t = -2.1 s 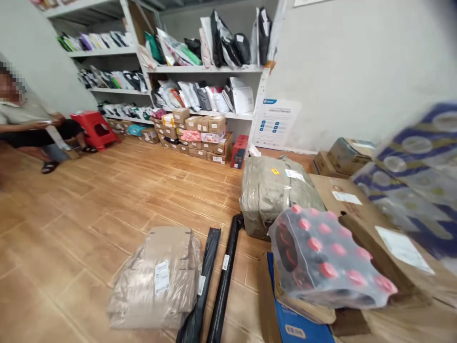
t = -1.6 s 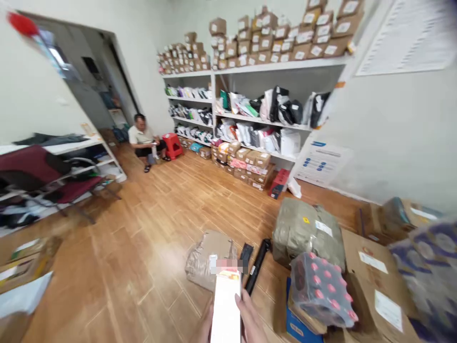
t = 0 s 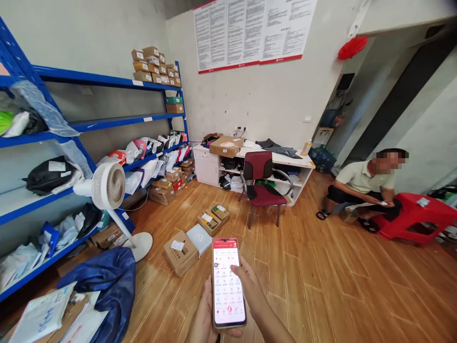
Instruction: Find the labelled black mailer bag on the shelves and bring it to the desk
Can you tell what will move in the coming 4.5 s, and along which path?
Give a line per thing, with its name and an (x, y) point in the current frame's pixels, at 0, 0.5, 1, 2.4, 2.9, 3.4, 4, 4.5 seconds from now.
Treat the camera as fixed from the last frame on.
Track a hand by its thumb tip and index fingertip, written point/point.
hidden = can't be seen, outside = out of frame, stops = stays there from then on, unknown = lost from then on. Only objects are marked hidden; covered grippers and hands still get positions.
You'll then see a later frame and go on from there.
smartphone: (228, 283) (212, 200) (209, 179) hidden hidden (156, 213) (179, 196) (192, 192)
right hand: (228, 262)/(224, 258) (212, 191)/(212, 195) (214, 181)/(210, 175) unknown

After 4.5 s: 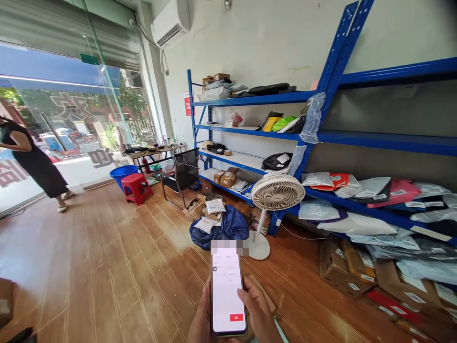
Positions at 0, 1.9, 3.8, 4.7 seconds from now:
smartphone: (227, 290) (102, 241) (98, 237) (108, 241)

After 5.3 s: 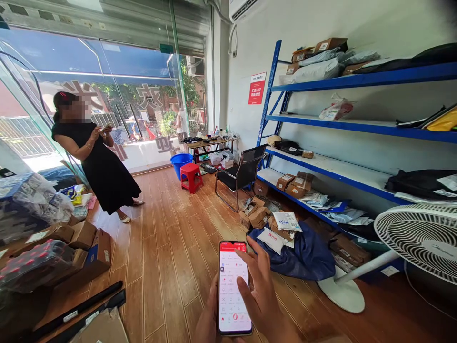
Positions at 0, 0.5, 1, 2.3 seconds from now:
right hand: (237, 277)/(234, 251) (238, 282)/(234, 258) (236, 296)/(228, 269) (246, 261)/(233, 263)

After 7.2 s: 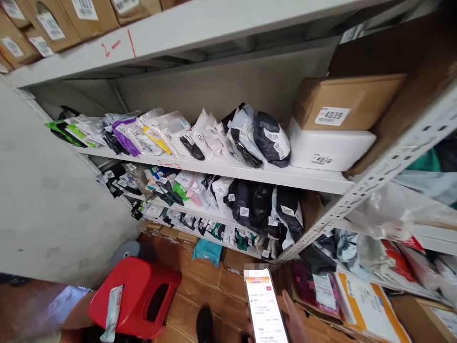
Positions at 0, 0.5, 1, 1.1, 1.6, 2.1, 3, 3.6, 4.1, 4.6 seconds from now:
smartphone: (265, 308) (239, 284) outside outside (253, 296) (250, 267) (246, 244) (245, 244) stops
right hand: (277, 285)/(251, 304) (246, 275)/(231, 275) (286, 333)/(272, 327) (290, 342)/(278, 340) (254, 287)/(249, 289) (248, 264)/(247, 263) (244, 242)/(247, 237) (243, 242)/(246, 236) (243, 242)/(245, 236) (239, 242)/(242, 238)

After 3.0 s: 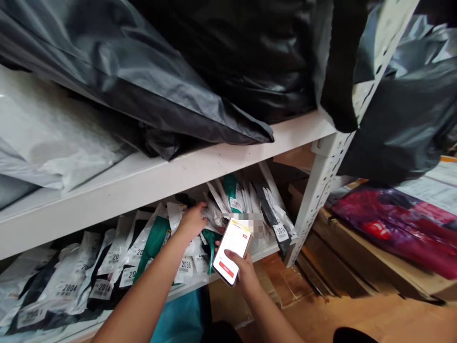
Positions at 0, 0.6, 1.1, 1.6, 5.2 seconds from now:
smartphone: (233, 251) (230, 252) (229, 254) (227, 259) hidden
left hand: (203, 218)/(207, 208) (205, 215)/(200, 216) (206, 210)/(202, 209) unknown
right hand: (224, 250)/(226, 234) (222, 250)/(225, 233) (222, 250)/(224, 235) (216, 259)/(220, 243) unknown

